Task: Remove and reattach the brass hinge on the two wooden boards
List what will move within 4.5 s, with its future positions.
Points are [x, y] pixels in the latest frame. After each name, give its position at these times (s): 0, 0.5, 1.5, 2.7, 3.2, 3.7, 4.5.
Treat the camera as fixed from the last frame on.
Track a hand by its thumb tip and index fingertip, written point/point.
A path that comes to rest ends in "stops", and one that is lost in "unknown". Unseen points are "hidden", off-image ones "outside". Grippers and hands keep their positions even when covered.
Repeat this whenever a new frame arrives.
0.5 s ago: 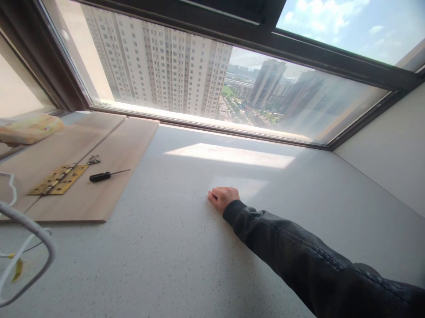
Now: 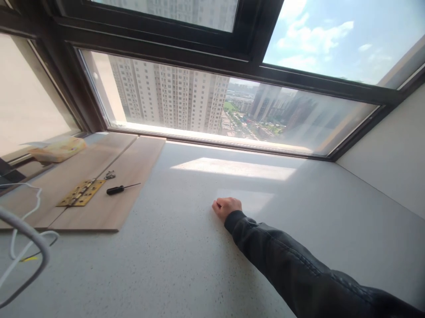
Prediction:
light wooden board: [76, 175] [76, 175] [76, 175] hidden hidden hidden [173, 215]
light wooden board: [120, 179] [120, 179] [120, 179] hidden hidden hidden [222, 219]
brass hinge: [82, 193] [82, 193] [82, 193] hidden hidden hidden [199, 243]
black-handled screwdriver: [118, 190] [118, 190] [118, 190] hidden hidden hidden [229, 240]
pile of small screws: [110, 175] [110, 175] [110, 175] hidden hidden hidden [211, 214]

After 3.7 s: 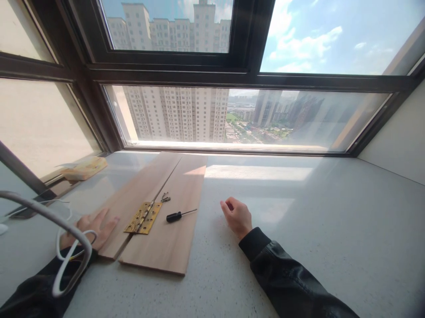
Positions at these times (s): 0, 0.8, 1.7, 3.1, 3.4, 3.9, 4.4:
brass hinge: hidden [221, 253] [221, 253] [221, 240] stops
black-handled screwdriver: hidden [254, 244] [253, 243] hidden hidden [249, 228] [249, 228]
small metal screw: hidden [215, 202] [215, 202] [212, 198] [212, 197] [233, 204] [236, 205]
pile of small screws: hidden [230, 220] [230, 222] [227, 210] stops
right hand: [224, 204]/[226, 200] [245, 262]/[244, 230] [236, 265]/[239, 225] [211, 201]/[211, 197] [211, 199]/[212, 195] [235, 200]/[236, 196] [247, 203]/[251, 195]

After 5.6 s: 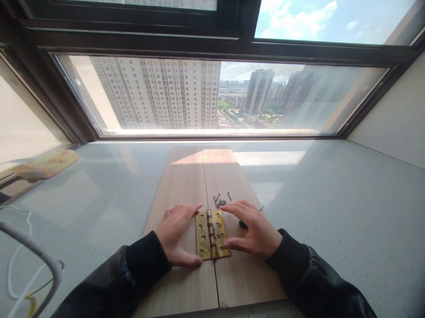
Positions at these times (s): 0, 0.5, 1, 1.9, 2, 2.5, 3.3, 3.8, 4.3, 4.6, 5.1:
brass hinge: [212, 234] [213, 235] [212, 220] [212, 224] [213, 225] [215, 223] [221, 215] stops
left hand: [198, 260]/[202, 207] [194, 255]/[205, 212] [198, 237]/[204, 210] [194, 225]/[184, 221] [196, 224]/[185, 220] [203, 224]/[190, 220] [230, 215]/[219, 200] [231, 218]/[217, 195] [230, 218]/[216, 197] [229, 216]/[216, 196] [226, 214]/[213, 195]
right hand: [222, 247]/[220, 210] [226, 212]/[225, 213] [226, 205]/[227, 212] [232, 218]/[227, 221] [232, 216]/[228, 220] [234, 215]/[232, 218] [234, 219]/[231, 220] [232, 221]/[227, 218] [231, 221]/[226, 214] stops

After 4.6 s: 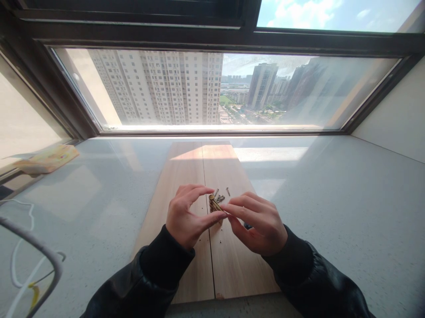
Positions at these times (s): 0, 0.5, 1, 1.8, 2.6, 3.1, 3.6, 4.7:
brass hinge: [216, 208] [217, 207] [216, 207] [211, 205] [213, 212] [209, 229] stops
left hand: [226, 211]/[213, 191] [223, 209]/[211, 190] [221, 207]/[207, 189] [201, 193]/[199, 194] [195, 196]/[192, 199] [195, 203]/[192, 206] [185, 192]/[179, 206] [167, 192]/[157, 185]
right hand: [232, 217]/[222, 209] [231, 217]/[221, 209] [231, 214]/[220, 206] [225, 221]/[222, 209] [234, 200]/[234, 207] [221, 199]/[220, 207] [233, 191]/[238, 202] [224, 254]/[233, 236]

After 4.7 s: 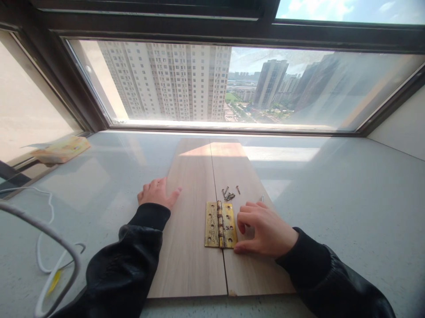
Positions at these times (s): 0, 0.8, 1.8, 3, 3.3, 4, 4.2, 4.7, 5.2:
left hand: [178, 187]/[167, 180] [176, 190]/[167, 180] [203, 248]/[207, 195] [207, 247]/[210, 204] [209, 248]/[211, 206] [209, 248]/[211, 201] [208, 249]/[212, 196] [210, 249]/[213, 199] [210, 242]/[211, 199]
right hand: [236, 252]/[245, 235] [234, 244]/[243, 231] [238, 212]/[239, 215] [247, 200]/[249, 206] [247, 201]/[249, 207] [256, 194]/[266, 184] [256, 194]/[263, 187] stops

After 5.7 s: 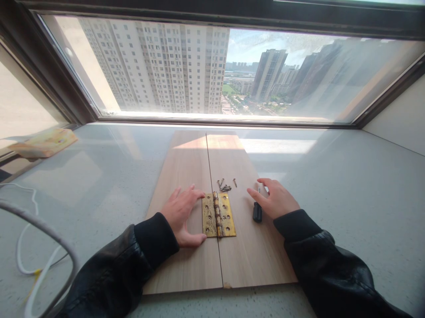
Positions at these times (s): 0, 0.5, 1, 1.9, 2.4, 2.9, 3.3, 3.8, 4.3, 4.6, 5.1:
small metal screw: [235, 183] [235, 183] [235, 183] [235, 183] [235, 183] [235, 182] [232, 181] [221, 174] [207, 193] [206, 195] [205, 197]
right hand: [250, 188]/[257, 182] [251, 189]/[257, 183] [250, 189]/[257, 183] [251, 189]/[258, 182] [248, 190]/[253, 193] [237, 185]/[233, 178] [235, 183]/[233, 180] [221, 172]/[218, 170] [211, 190]/[205, 189] [211, 192]/[205, 193] [205, 193]/[206, 196]

